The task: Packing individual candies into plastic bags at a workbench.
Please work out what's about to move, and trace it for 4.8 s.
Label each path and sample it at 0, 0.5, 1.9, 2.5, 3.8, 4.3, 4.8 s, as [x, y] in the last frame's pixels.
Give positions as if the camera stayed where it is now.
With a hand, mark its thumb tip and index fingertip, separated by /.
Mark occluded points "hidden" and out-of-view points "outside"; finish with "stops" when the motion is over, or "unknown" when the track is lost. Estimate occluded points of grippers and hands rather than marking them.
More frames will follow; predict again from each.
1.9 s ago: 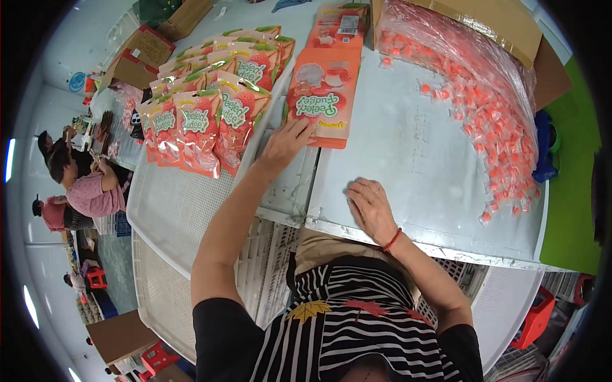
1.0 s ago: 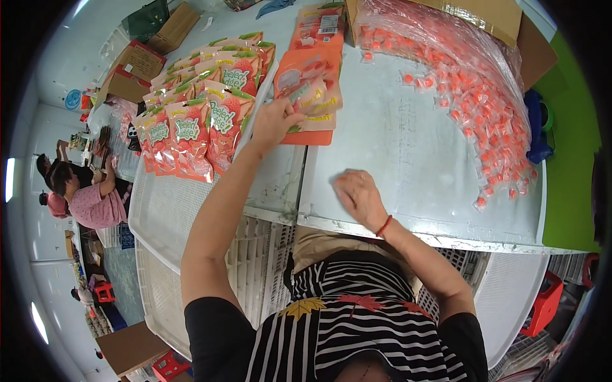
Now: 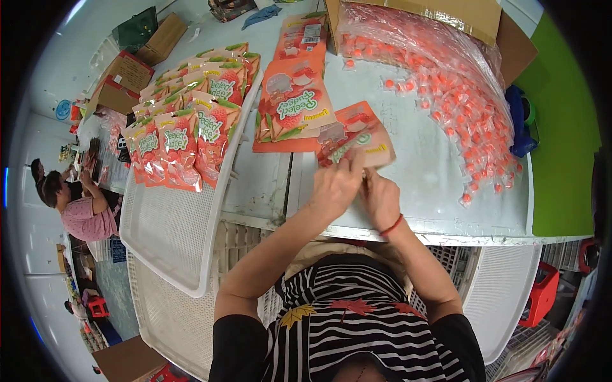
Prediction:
pink Peeled Fudge pouch: [354, 141] [364, 170] [306, 199] [289, 196] [270, 187] [285, 184] [279, 186]
handful of wrapped red candies: hidden hidden [423, 134] [396, 155] [358, 158] stops
handful of wrapped red candies: hidden hidden hidden hidden [456, 161] [426, 160] [369, 167]
left hand: [353, 172]/[356, 152] [398, 212]/[406, 191] [334, 205]/[315, 155] [312, 207]/[283, 161] [288, 198]/[254, 155] [302, 194]/[272, 147] [296, 198]/[264, 152]
right hand: [358, 178]/[361, 175] [401, 189]/[387, 182] [395, 143]/[399, 129] [442, 157]/[444, 144] [359, 160]/[371, 139] [433, 159]/[443, 146] [456, 147]/[450, 142]

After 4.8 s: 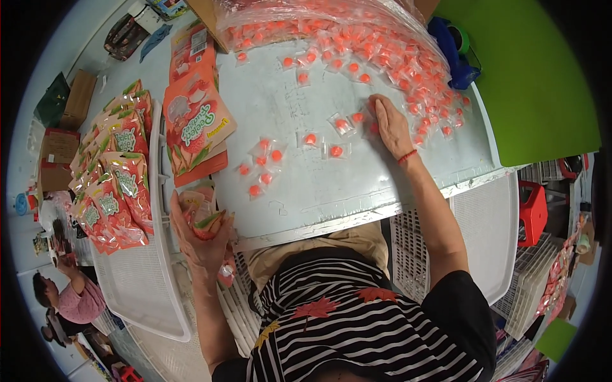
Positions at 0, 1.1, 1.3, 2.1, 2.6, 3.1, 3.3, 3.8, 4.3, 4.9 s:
pink Peeled Fudge pouch: [203, 218] [207, 213] [209, 213] [214, 215] [245, 217] [259, 194] [257, 190] [243, 193] [252, 195] [262, 198]
handful of wrapped red candies: hidden [417, 112] [404, 119] [383, 157] [344, 154] [276, 152] [284, 150] [299, 172] hidden hidden
left hand: [225, 221]/[174, 193] [227, 218]/[182, 188] [230, 216]/[184, 184] [236, 220]/[190, 184] [275, 219]/[237, 184] [297, 198]/[236, 162] [304, 196]/[243, 155] [304, 198]/[262, 147] [316, 210]/[289, 155] [316, 217]/[294, 154]
right hand: [382, 102]/[376, 98] [414, 119]/[416, 105] [404, 126]/[406, 112] [377, 141]/[368, 131] [363, 151]/[367, 135] [286, 120]/[279, 136] [285, 122]/[278, 132] [309, 175]/[299, 172] [328, 201]/[316, 192] [329, 189]/[302, 184]

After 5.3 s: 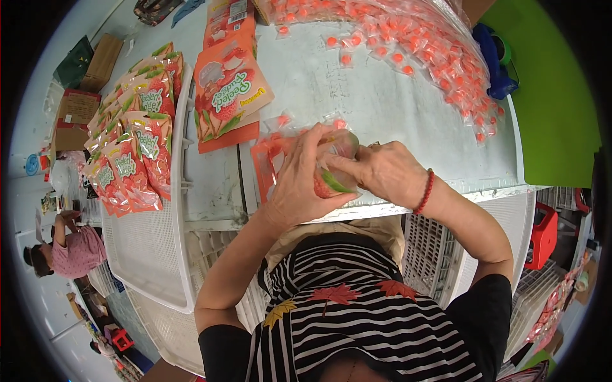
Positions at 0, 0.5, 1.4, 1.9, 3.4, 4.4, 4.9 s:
pink Peeled Fudge pouch: [301, 167] [299, 157] [288, 156] [306, 153] [317, 144] [190, 179] [215, 178]
handful of wrapped red candies: hidden [368, 149] [365, 168] [372, 171] hidden hidden hidden
left hand: [352, 200]/[327, 124] [340, 185]/[301, 116] [349, 186]/[323, 120] [349, 188]/[321, 123] [352, 179]/[297, 112] [223, 188]/[168, 174] [258, 188]/[177, 168]
right hand: [357, 170]/[324, 154] [369, 150]/[350, 133] [338, 153]/[330, 155] [354, 175]/[338, 171] [376, 80]/[324, 88] [272, 163]/[271, 135] [277, 165]/[277, 132]

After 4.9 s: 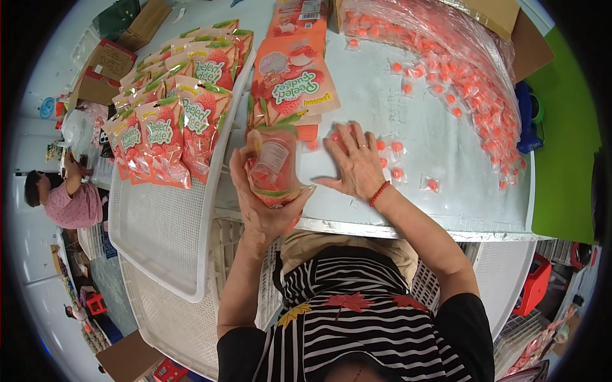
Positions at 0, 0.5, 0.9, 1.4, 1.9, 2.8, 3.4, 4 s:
pink Peeled Fudge pouch: [273, 170] [303, 153] [316, 144] [310, 151] [258, 158] [306, 153] [284, 155] [264, 165]
handful of wrapped red candies: [335, 139] [375, 103] [356, 125] hidden hidden hidden hidden hidden
handful of wrapped red candies: [392, 159] [392, 159] [392, 159] [392, 159] [392, 159] [367, 119] hidden hidden
left hand: [309, 190]/[237, 149] [331, 173]/[276, 131] [344, 163]/[297, 123] [350, 163]/[314, 122] [301, 173]/[232, 142] [336, 172]/[275, 133] [340, 163]/[295, 128] [309, 174]/[226, 154]
right hand: [323, 171]/[331, 139] [370, 94]/[369, 103] [366, 93]/[360, 95] [336, 132]/[339, 115] [409, 178]/[433, 151] [387, 69]/[381, 96] [307, 138]/[311, 113] [322, 155]/[314, 140]

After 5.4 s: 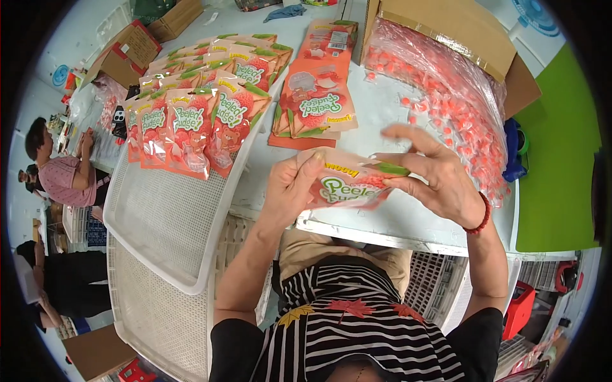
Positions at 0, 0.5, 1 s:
pink Peeled Fudge pouch: [346, 181] [357, 205] [358, 204]
left hand: [318, 155]/[339, 157] [335, 171]/[339, 165] [340, 180]/[342, 177]
right hand: [388, 180]/[386, 161] [393, 191]/[399, 173] [379, 195]/[389, 185]

